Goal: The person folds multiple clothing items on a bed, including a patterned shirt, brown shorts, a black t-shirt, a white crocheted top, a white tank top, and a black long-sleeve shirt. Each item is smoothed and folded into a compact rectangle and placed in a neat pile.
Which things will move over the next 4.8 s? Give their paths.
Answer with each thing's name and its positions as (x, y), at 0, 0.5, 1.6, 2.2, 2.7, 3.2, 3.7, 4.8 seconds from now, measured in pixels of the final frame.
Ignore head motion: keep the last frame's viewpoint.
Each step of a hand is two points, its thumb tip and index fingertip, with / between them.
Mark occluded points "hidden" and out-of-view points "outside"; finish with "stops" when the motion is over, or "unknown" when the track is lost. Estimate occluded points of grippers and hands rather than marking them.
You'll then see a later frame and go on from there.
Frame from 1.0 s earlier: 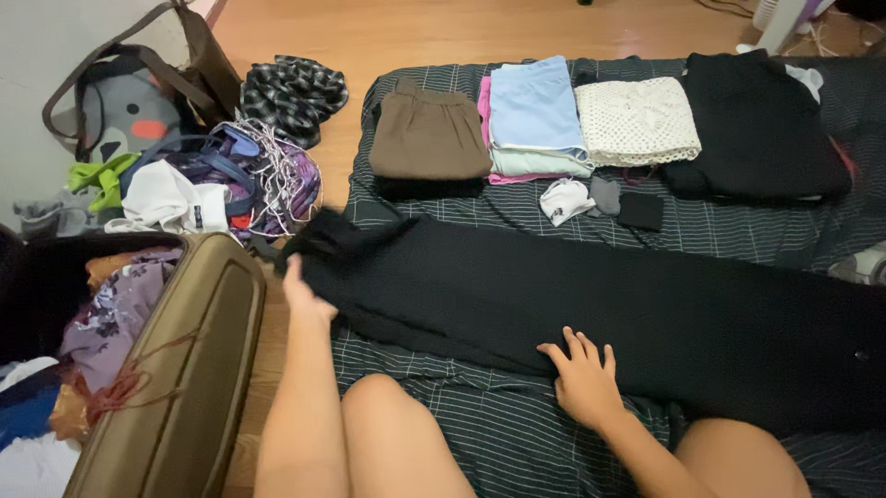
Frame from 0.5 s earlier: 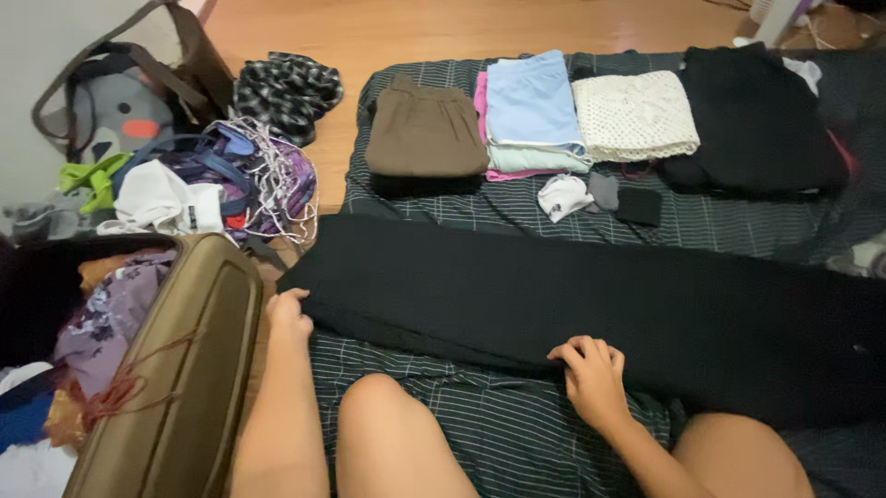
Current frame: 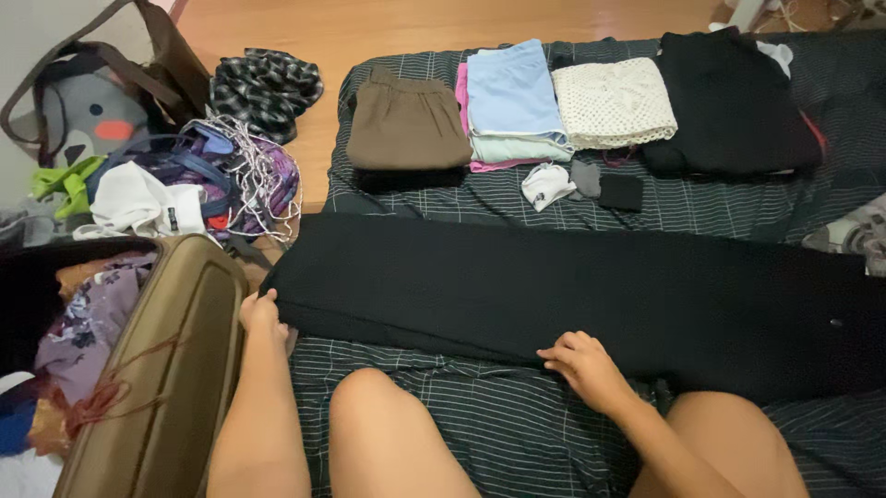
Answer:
black pants: (574, 302) (587, 304) (691, 308) (722, 317) (714, 325) (645, 313) (610, 315) (537, 304)
left hand: (274, 289)/(269, 287) (288, 287)/(289, 290) (563, 318)/(564, 296) (639, 331)/(638, 295) (575, 327)/(545, 326) (489, 292)/(469, 288) (480, 319)/(451, 300) (489, 319)/(453, 305)
right hand: (545, 366)/(538, 355) (547, 386)/(533, 366) (664, 319)/(671, 287) outside (869, 371)/outside (794, 358)/(808, 345) (739, 308)/(793, 302) (599, 325)/(600, 327)

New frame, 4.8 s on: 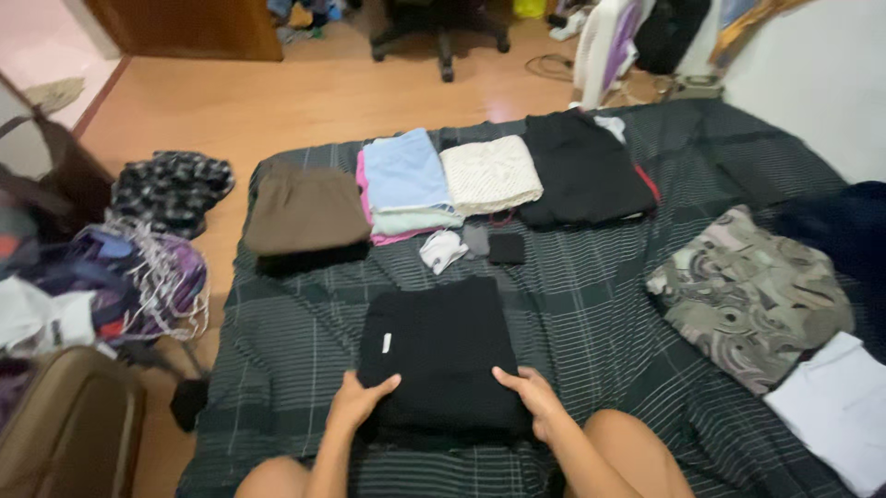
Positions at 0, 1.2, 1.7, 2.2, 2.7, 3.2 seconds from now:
black pants: (443, 360) (427, 354) (503, 304) (596, 227) (626, 125) (606, 172)
left hand: (397, 383)/(365, 375) (434, 348)/(382, 350) (475, 306)/(439, 264) (539, 208)/(540, 198) (580, 127)/(571, 130) (559, 191)/(543, 169)
right hand: (497, 370)/(504, 372) (513, 346)/(530, 336) (611, 317)/(540, 308) (664, 221)/(645, 212) (672, 142)/(656, 139) (645, 197)/(648, 202)

